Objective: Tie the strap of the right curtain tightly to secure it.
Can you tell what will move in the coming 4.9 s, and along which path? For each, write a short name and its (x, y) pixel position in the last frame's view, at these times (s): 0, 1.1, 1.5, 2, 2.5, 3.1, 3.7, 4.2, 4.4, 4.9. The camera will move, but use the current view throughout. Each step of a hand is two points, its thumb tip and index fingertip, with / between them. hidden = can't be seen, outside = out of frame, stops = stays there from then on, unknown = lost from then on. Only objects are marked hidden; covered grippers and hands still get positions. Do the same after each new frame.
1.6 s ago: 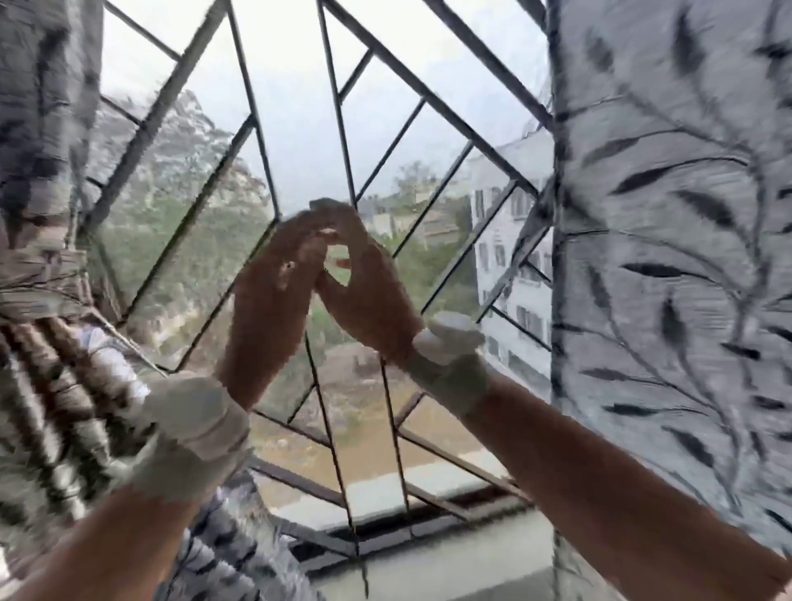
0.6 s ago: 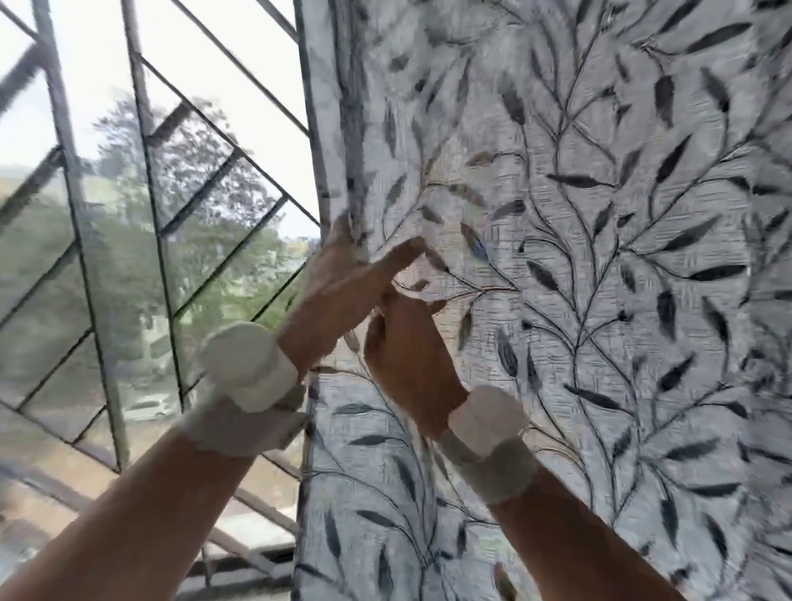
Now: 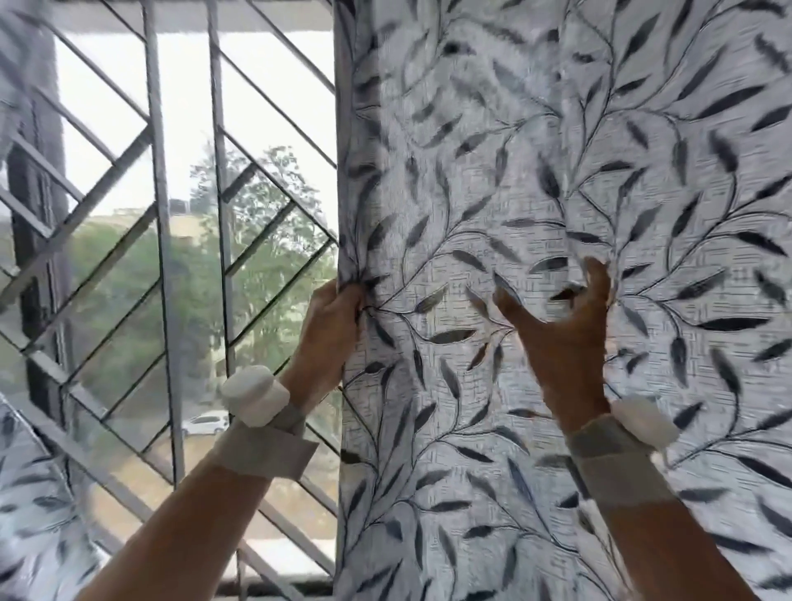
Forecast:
grey leaf-patterned curtain: (557, 297) (566, 303) (555, 301) (542, 314) (552, 313) (575, 320) (566, 317) (559, 321) (557, 329) (575, 324)
left hand: (358, 288)/(375, 305) (379, 306)/(409, 311) (380, 299)/(389, 326) (397, 347)/(403, 351) (428, 285)/(395, 283) (420, 297)/(437, 296) (406, 295)/(424, 296) (400, 328)/(393, 359) (413, 356)/(419, 359) (452, 283)/(434, 307)
right hand: (499, 288)/(577, 257) (440, 302)/(521, 262) (474, 281)/(473, 290) (401, 316)/(389, 322) (392, 354)/(376, 353) (455, 286)/(454, 278) (478, 278)/(467, 306) (429, 330)/(425, 306) (407, 328)/(411, 312) (406, 351)/(410, 341)

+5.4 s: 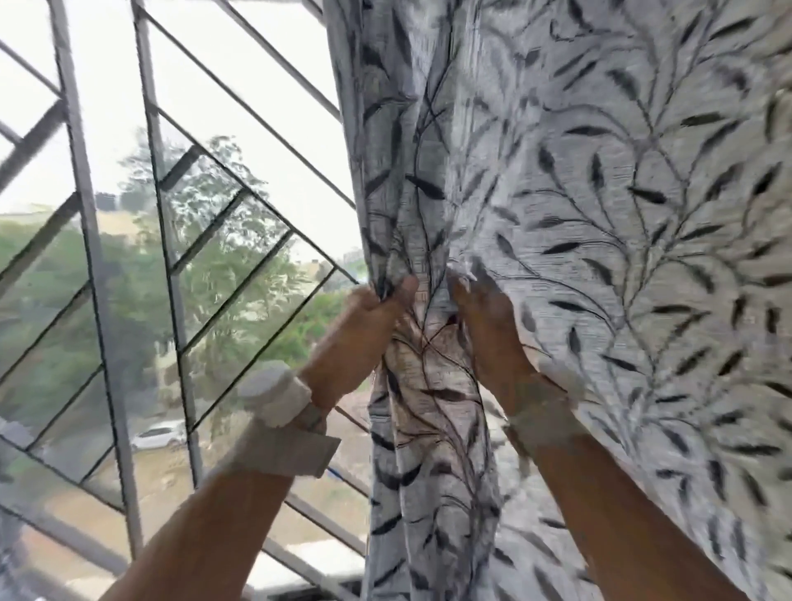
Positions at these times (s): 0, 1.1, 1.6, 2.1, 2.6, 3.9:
grey leaf-patterned curtain: (563, 297) (516, 286) (548, 286) (517, 266) (501, 265) (474, 269)
left hand: (415, 278)/(413, 306) (420, 379)/(427, 384) (419, 276)/(423, 302) (449, 275)/(429, 300) (409, 304)/(400, 337) (441, 269)/(451, 276)
right hand: (436, 275)/(457, 263) (400, 329)/(398, 313) (452, 321)/(448, 297) (460, 262)/(470, 248) (444, 311)/(435, 296) (484, 260)/(483, 275)

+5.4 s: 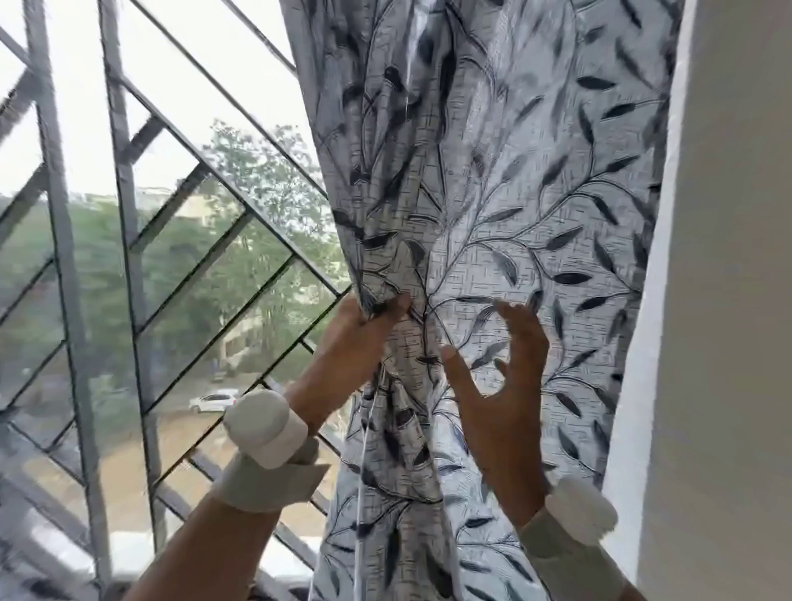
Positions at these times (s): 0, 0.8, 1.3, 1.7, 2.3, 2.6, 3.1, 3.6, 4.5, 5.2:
grey leaf-patterned curtain: (483, 285) (416, 294) (411, 303) (414, 291) (430, 292) (421, 293) (402, 297) (398, 280) (412, 276) (391, 277)
leaf-patterned fabric tie strap: hidden hidden hidden (330, 310) (330, 310) (330, 310) (330, 310) (330, 310) (330, 310) (361, 305)
left hand: (411, 292)/(413, 310) (415, 292)/(410, 307) (389, 322)/(380, 354) (413, 425)/(413, 423) (405, 295)/(405, 323) (418, 301)/(422, 308) (414, 365)/(423, 380) (416, 293)/(408, 313) (424, 340)/(434, 324) (374, 296)/(333, 300)
right hand: (444, 349)/(493, 304) (427, 286)/(425, 296) (402, 331)/(414, 302) (380, 344)/(387, 331) (410, 348)/(399, 333) (431, 285)/(453, 283) (396, 332)/(392, 327) (397, 355)/(385, 325) (391, 305)/(396, 312) (437, 315)/(427, 286)

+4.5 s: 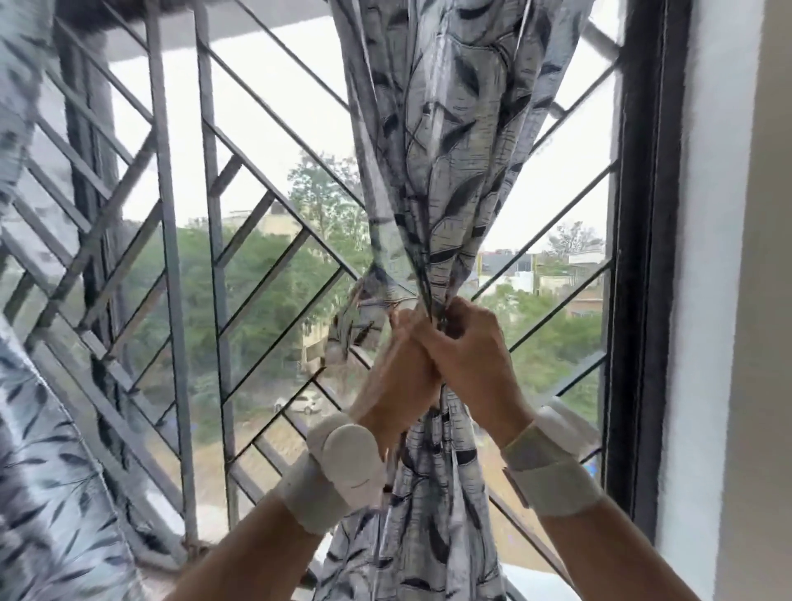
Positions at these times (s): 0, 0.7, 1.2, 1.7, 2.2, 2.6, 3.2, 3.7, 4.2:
grey leaf-patterned curtain: (431, 285) (417, 286) (436, 278) (427, 276) (430, 272) (434, 269) (445, 276) (440, 262) (443, 259)
leaf-patterned fabric tie strap: (356, 316) (384, 311) (401, 308) (352, 292) (350, 263) (357, 284) (491, 262) (485, 267) (461, 258)
left hand: (444, 345)/(455, 330) (402, 303)/(370, 307) (431, 322)/(412, 306) (425, 302)/(423, 316) (428, 261)/(440, 265) (423, 262)/(405, 266) (475, 278)/(476, 255) (491, 238)/(487, 223) (490, 216)/(469, 235)
right hand: (408, 311)/(414, 318) (458, 322)/(450, 294) (447, 329)/(431, 304) (437, 321)/(421, 300) (418, 312)/(423, 277) (439, 318)/(462, 259) (454, 319)/(445, 287) (501, 282)/(500, 272) (489, 250)/(498, 233)

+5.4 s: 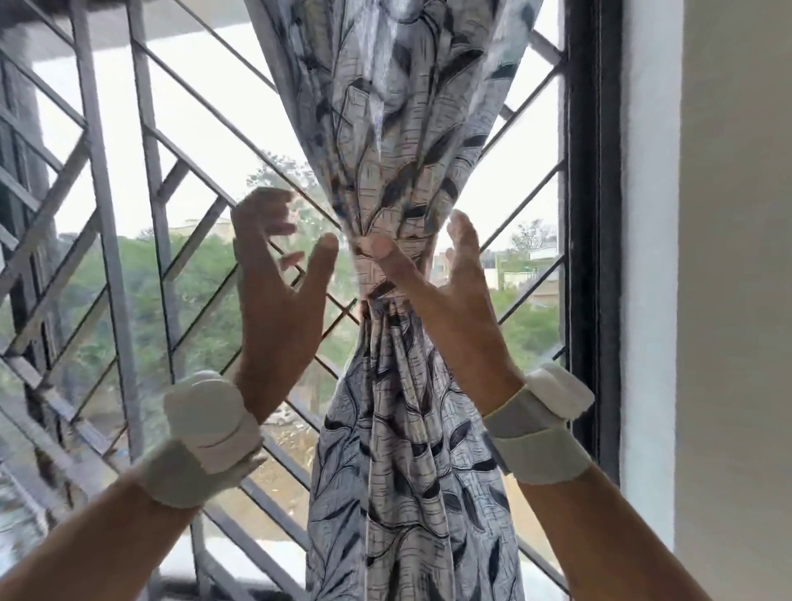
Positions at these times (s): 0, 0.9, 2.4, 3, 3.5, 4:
grey leaf-patterned curtain: (396, 273) (528, 260) outside outside outside outside
leaf-patterned fabric tie strap: (394, 266) (545, 240) outside outside outside outside
left hand: (335, 232)/(300, 200) (557, 215)/(569, 217) outside outside outside outside
right hand: (380, 252)/(454, 211) (512, 246)/(499, 246) outside outside outside outside

